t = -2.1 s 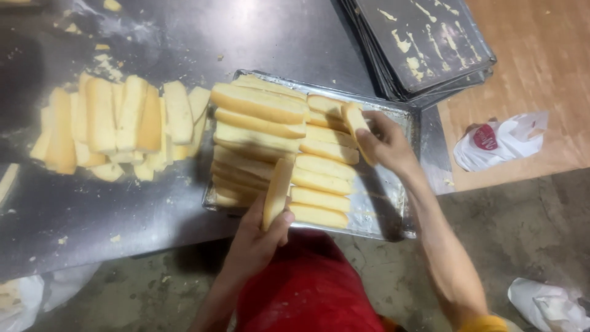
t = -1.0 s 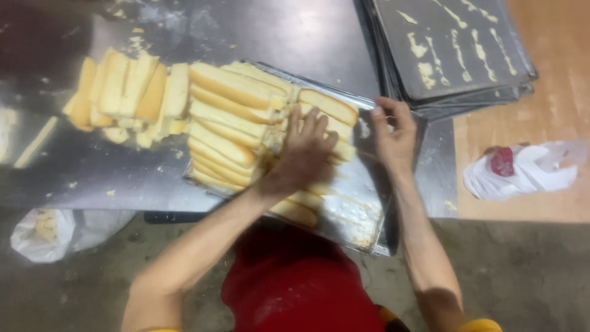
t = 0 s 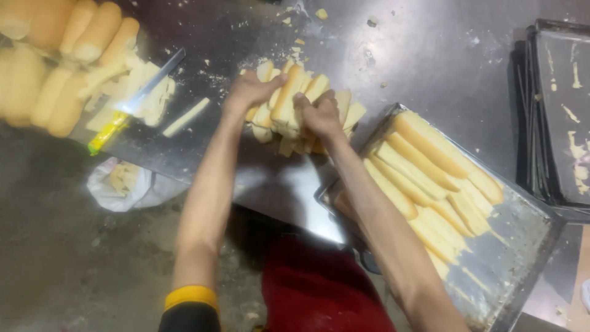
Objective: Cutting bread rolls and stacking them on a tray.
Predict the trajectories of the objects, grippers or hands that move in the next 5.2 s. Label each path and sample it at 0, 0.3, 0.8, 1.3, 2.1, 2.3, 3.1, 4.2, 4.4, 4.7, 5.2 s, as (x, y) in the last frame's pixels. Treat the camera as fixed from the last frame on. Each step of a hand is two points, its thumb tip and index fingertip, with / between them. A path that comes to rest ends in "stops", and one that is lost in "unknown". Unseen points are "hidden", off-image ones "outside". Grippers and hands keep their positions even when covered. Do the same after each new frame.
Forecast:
bunch of bread slices: (288, 97) (283, 93) (268, 96) (426, 117) (565, 267) (560, 269) hidden hidden hidden hidden hidden
bread slice: hidden hidden hidden hidden hidden hidden (470, 319) (457, 292) (457, 283) (445, 259) (478, 271)
left hand: (285, 77)/(253, 74) (283, 72)/(254, 77) (268, 69)/(245, 69) unknown
right hand: (297, 93)/(321, 91) (295, 76)/(311, 91) (278, 74)/(298, 83) (532, 167)/(501, 82) outside outside (466, 220)/(496, 188) (445, 203)/(452, 177) (439, 213)/(447, 187) (452, 236)/(456, 213) (456, 273)/(465, 255)

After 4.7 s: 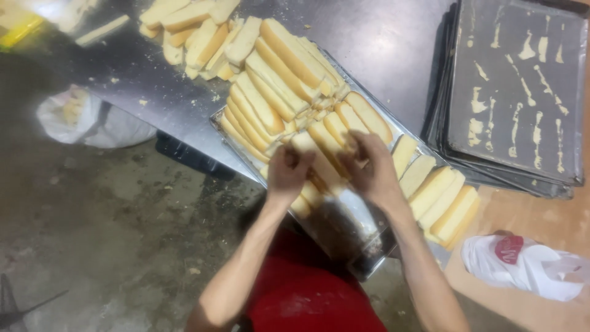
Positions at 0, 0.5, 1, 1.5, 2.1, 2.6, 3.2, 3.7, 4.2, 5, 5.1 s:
bread slice: (318, 162) (334, 164) (372, 184) (372, 184) hidden hidden hidden hidden hidden hidden hidden
bread slice: hidden hidden (440, 191) (392, 211) (314, 182) (306, 179) hidden hidden hidden hidden hidden
bread slice: hidden hidden hidden (465, 201) (474, 210) (437, 207) (310, 170) (312, 170) (308, 185) hidden hidden
bread slice: (402, 157) (402, 157) (402, 157) (402, 157) (402, 157) (402, 157) (402, 157) (402, 157) (417, 164) (344, 194) (351, 206)
bread slice: hidden hidden hidden hidden hidden hidden hidden hidden (475, 225) (504, 229) (500, 231)
left hand: (309, 154)/(304, 154) (306, 175)/(304, 157) (418, 206)/(413, 186) (383, 226)/(383, 209) (341, 210)/(305, 170) (334, 203)/(318, 175) (289, 194)/(269, 175) (305, 183)/(290, 163) (409, 180)/(410, 150) (329, 202)/(331, 182) (337, 216)/(340, 190)
right hand: (340, 158)/(343, 136) (337, 188)/(343, 170) (462, 208)/(469, 204) (444, 212)/(459, 206) (487, 230)/(476, 205) (451, 227)/(439, 201) (320, 193)/(321, 172) (324, 200)/(330, 173) (475, 211)/(489, 205) (493, 246)/(499, 241) (492, 247)/(498, 236)

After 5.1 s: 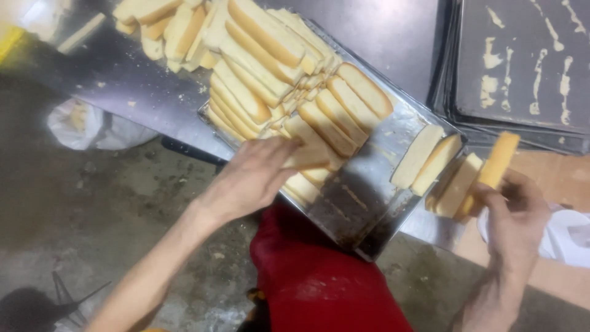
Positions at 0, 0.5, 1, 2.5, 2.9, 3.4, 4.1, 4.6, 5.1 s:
bread slice: (307, 155) (274, 153) (243, 140) hidden hidden hidden hidden hidden hidden
bread slice: (493, 171) (316, 127) (266, 106) hidden hidden hidden hidden hidden hidden
bread slice: (417, 156) (417, 156) (417, 156) (307, 137) (301, 116) (290, 107) (265, 123) hidden hidden
bread slice: (437, 164) (437, 164) (437, 164) (388, 132) (322, 82) (306, 79) (284, 108) hidden hidden
bread slice: hidden (436, 162) (436, 162) (436, 162) (436, 162) (436, 162) (420, 169) (425, 140) (338, 114)
bread slice: hidden (450, 165) (450, 165) (450, 165) (450, 165) (450, 165) (443, 183) (431, 178) (397, 106)
left hand: (291, 165)/(295, 140) (246, 160)/(274, 145) (221, 137)/(226, 119) (296, 140)/(314, 141) (269, 112)/(287, 104) (265, 109)/(276, 93) (418, 190)/(419, 169) (406, 160)/(418, 146) (331, 122)/(333, 114)
right hand: (483, 190)/(493, 177) (315, 153)/(322, 125) (262, 138)/(260, 122) (377, 142)/(396, 114) (308, 96)/(318, 55) (310, 85)/(315, 60) (436, 182)/(437, 186) (449, 167)/(435, 152) (394, 112)/(405, 93)

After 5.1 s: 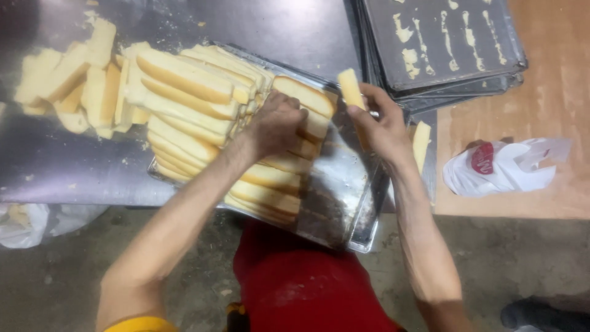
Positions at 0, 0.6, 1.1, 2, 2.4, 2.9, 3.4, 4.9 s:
bread slice: (304, 124) (278, 131) hidden hidden hidden hidden hidden hidden
bread slice: (354, 103) (283, 84) (322, 106) stops
bread slice: hidden (331, 147) (331, 147) (430, 167) (431, 197) (295, 210) (211, 198) hidden
bread slice: (419, 148) (419, 148) (379, 146) (423, 172) (438, 194) (400, 169) (297, 155) (302, 161)
left hand: (300, 135)/(300, 126) (286, 161)/(292, 139) (313, 165)/(317, 154) (412, 171)/(407, 166) (408, 193)/(398, 164) (282, 198)/(300, 188) (257, 205)/(262, 172) (267, 200)/(263, 193)
right hand: (353, 107)/(356, 86) (300, 102)/(302, 74) (375, 168)/(388, 144) (405, 164)/(404, 163) (438, 178)/(424, 166) (415, 149)/(395, 145) (304, 172)/(296, 128) (340, 170)/(355, 139)

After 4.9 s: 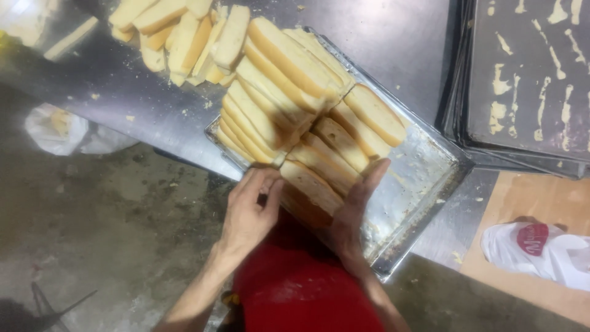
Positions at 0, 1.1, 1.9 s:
left hand: (280, 185)/(280, 177) (217, 159)/(214, 152) (165, 26)/(139, 3)
right hand: (362, 184)/(387, 161) (396, 140)/(419, 115) (226, 62)/(273, 42)

